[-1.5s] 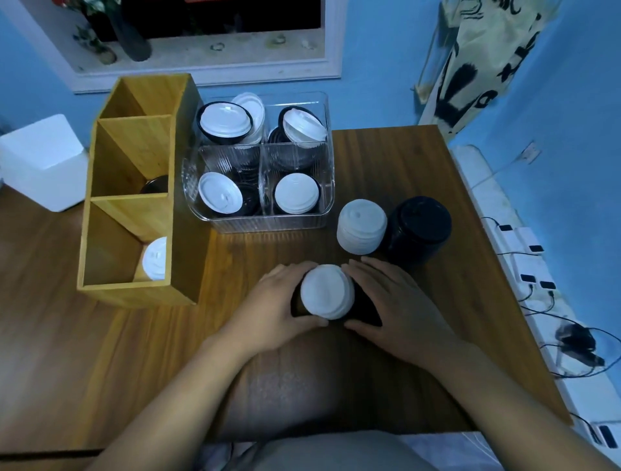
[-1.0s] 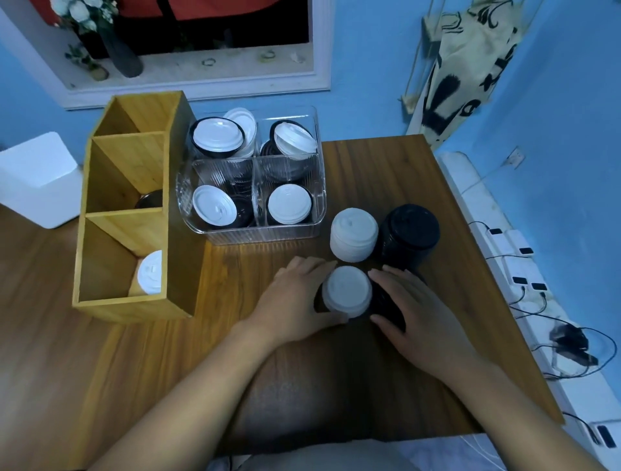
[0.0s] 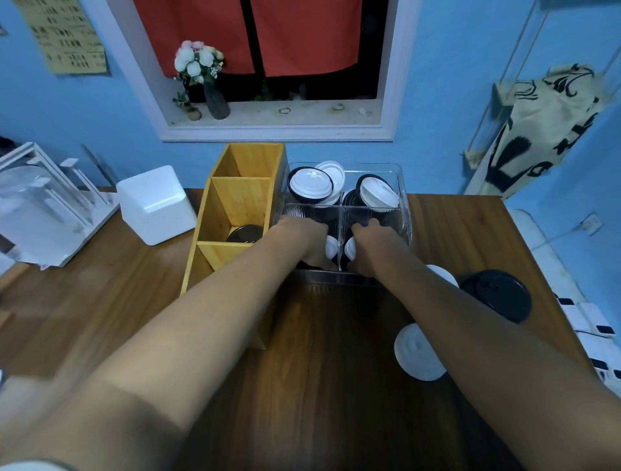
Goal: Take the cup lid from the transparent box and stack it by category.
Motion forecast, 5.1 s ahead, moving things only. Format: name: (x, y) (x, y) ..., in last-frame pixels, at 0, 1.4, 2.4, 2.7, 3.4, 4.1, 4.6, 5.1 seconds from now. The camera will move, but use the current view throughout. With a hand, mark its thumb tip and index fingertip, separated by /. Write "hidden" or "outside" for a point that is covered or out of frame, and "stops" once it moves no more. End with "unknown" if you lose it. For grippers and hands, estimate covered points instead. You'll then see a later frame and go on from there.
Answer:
white cup lid: (329, 247) (308, 360) (280, 440) (277, 447) (283, 461) (296, 453) (296, 453) hidden
white cup lid: (352, 249) (363, 389) (347, 462) (347, 454) (308, 454) (308, 444) (308, 445) hidden
white cup lid: hidden hidden (357, 377) (357, 377) (357, 377) (353, 376) (359, 364) (307, 448)
black cup lid: hidden (321, 359) (302, 359) stops
black cup lid: hidden (364, 395) (358, 373) stops
left hand: (335, 266)/(320, 229) (329, 385)/(323, 320) outside/(279, 408) outside/(278, 401) outside/(299, 399) outside/(303, 401) outside/(303, 398) outside/(294, 378)
right hand: (347, 269)/(357, 231) (357, 410)/(357, 348) outside/(336, 427) outside/(344, 422) outside/(295, 429) (339, 410)/(352, 378) (349, 388)/(364, 342) outside/(295, 414)

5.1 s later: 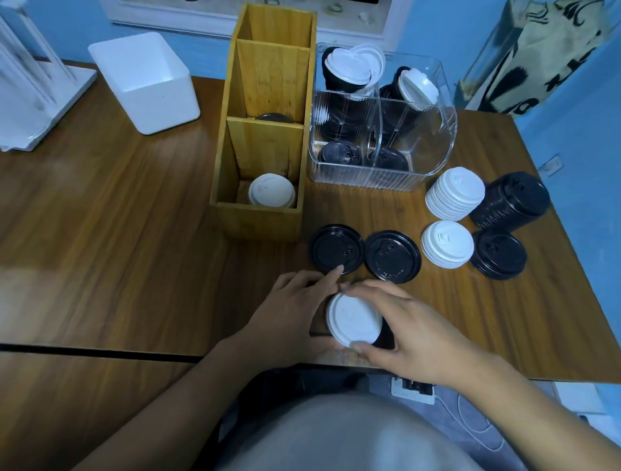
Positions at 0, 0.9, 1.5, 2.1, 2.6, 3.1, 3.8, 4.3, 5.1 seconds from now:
white cup lid: (354, 319) (371, 314) (453, 240) (456, 240) stops
black cup lid: (337, 250) (337, 250) (350, 251) (352, 243) (337, 283) (338, 285) (369, 298) (374, 301) hidden
black cup lid: (392, 256) (392, 256) (392, 256) (393, 257) (392, 274) (394, 281) (385, 294) (386, 298) (510, 250)
left hand: (345, 341)/(337, 263) (366, 338)/(361, 278) (371, 269)/(362, 221) (369, 242)/(368, 212) (357, 316)/(333, 259) (335, 311)/(333, 249) (376, 324)/(374, 255) (379, 321)/(374, 267) (457, 264)/(458, 220)
right hand: (355, 343)/(346, 290) (368, 341)/(363, 292) (447, 266)/(445, 223) (398, 286)/(399, 264) (423, 282)/(427, 265) (388, 308)/(396, 262) (384, 324)/(377, 271) (379, 331)/(377, 275) (504, 277)/(501, 242)

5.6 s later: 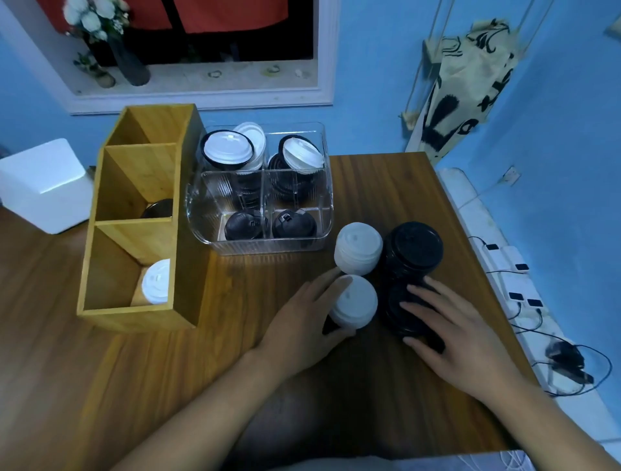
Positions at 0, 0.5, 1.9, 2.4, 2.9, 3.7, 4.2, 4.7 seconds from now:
black cup lid: (243, 227) (252, 225) hidden (268, 372) (277, 373) hidden hidden hidden
black cup lid: (293, 225) (289, 224) (309, 377) (309, 368) (286, 369) (366, 354) (416, 303) (415, 302)
left hand: (353, 330)/(348, 274) (244, 220)/(243, 207) unknown
right hand: (406, 339)/(404, 305) (293, 226)/(288, 212) (290, 417)/(296, 353) (296, 413)/(293, 351) (274, 407)/(266, 361) (353, 388)/(357, 343) (405, 336)/(406, 302) (402, 330)/(404, 300)

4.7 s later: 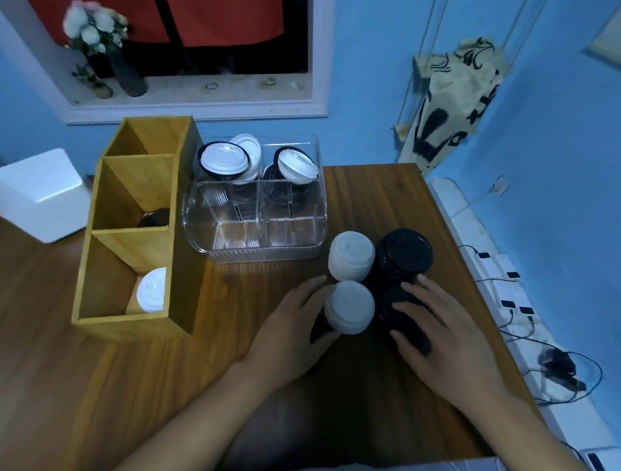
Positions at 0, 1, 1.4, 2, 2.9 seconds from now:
white cup lid: (224, 158) (241, 156) (245, 155) (242, 141) (233, 294)
black cup lid: (223, 165) hidden hidden (247, 143) (242, 294)
white cup lid: (247, 151) (252, 149) (256, 149) (253, 138) (250, 290)
white cup lid: (297, 166) hidden hidden (277, 141) (290, 324)
black cup lid: hidden hidden (273, 162) (276, 147) (285, 330)
left hand: (338, 333)/(334, 284) (256, 177)/(233, 140) (258, 174)/(238, 140) (257, 166)/(235, 127) (250, 325)/(241, 260)
right hand: (394, 336)/(396, 307) (264, 177)/(285, 153) (268, 174)/(281, 152) (273, 163)/(273, 140) (268, 341)/(272, 296)

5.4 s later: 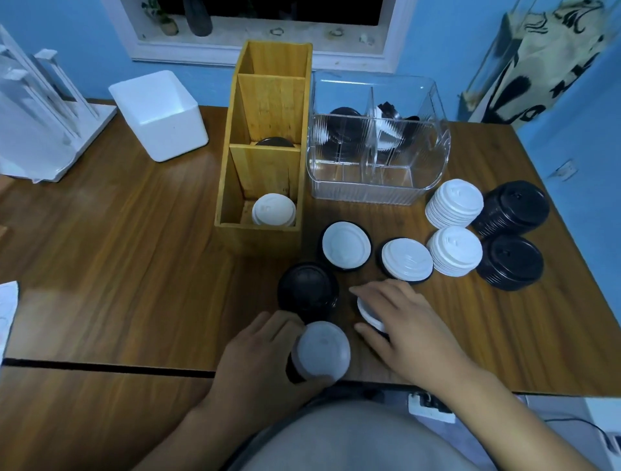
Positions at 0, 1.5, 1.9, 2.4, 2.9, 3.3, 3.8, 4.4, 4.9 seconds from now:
white cup lid: (321, 352) (384, 340) (379, 340) hidden hidden hidden hidden hidden hidden
white cup lid: (375, 311) (399, 340) (389, 338) (388, 327) (387, 319) hidden hidden hidden hidden
white cup lid: (407, 259) (407, 259) (407, 259) (407, 259) (421, 262) (387, 319) (383, 317) (388, 317) (388, 318)
white cup lid: hidden hidden hidden hidden (401, 250) (401, 250) (401, 250) (400, 250) (416, 224)
black cup lid: (404, 264) (404, 264) (404, 264) (404, 264) (404, 264) (404, 264) (404, 264) (404, 264) (408, 235)
left hand: (328, 372)/(301, 328) (401, 366)/(378, 303) (383, 364)/(374, 310) (380, 353)/(372, 302) (385, 347)/(371, 299) (386, 342)/(371, 300) (387, 346)/(373, 295) stops
right hand: (359, 327)/(352, 292) (393, 363)/(396, 314) (382, 363)/(383, 313) (407, 275)/(404, 233) (410, 280)/(411, 229) (374, 330)/(384, 295) (365, 322)/(384, 296) (396, 268)/(398, 273) (427, 246)/(426, 249)

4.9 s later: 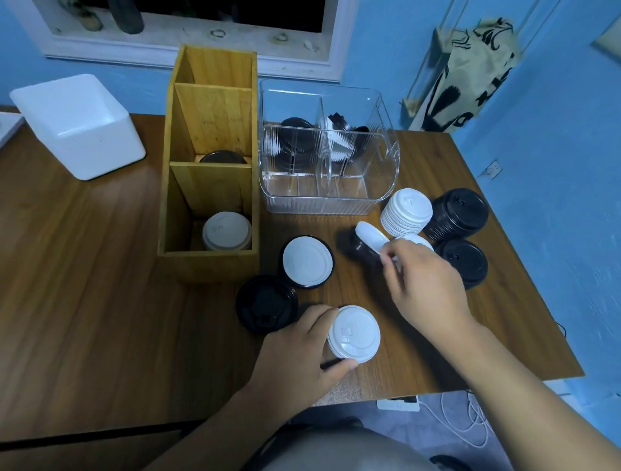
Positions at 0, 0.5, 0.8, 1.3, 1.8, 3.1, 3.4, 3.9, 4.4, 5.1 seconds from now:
white cup lid: (307, 260) (307, 260) (306, 260) (346, 256) (357, 333) stops
white cup lid: (375, 240) (364, 270) (364, 271) (365, 271) (365, 271) (365, 271) (363, 271) (361, 268) (413, 314) (409, 322)
black cup lid: (367, 248) (360, 273) stops
right hand: (386, 259)/(385, 261) (375, 295)/(369, 285) (299, 272)/(304, 234) (331, 260)/(335, 221) (351, 359)/(362, 336) (336, 354)/(347, 310) (372, 290)/(365, 280) (374, 282)/(371, 286) (436, 337)/(422, 340) (401, 344)/(404, 300)

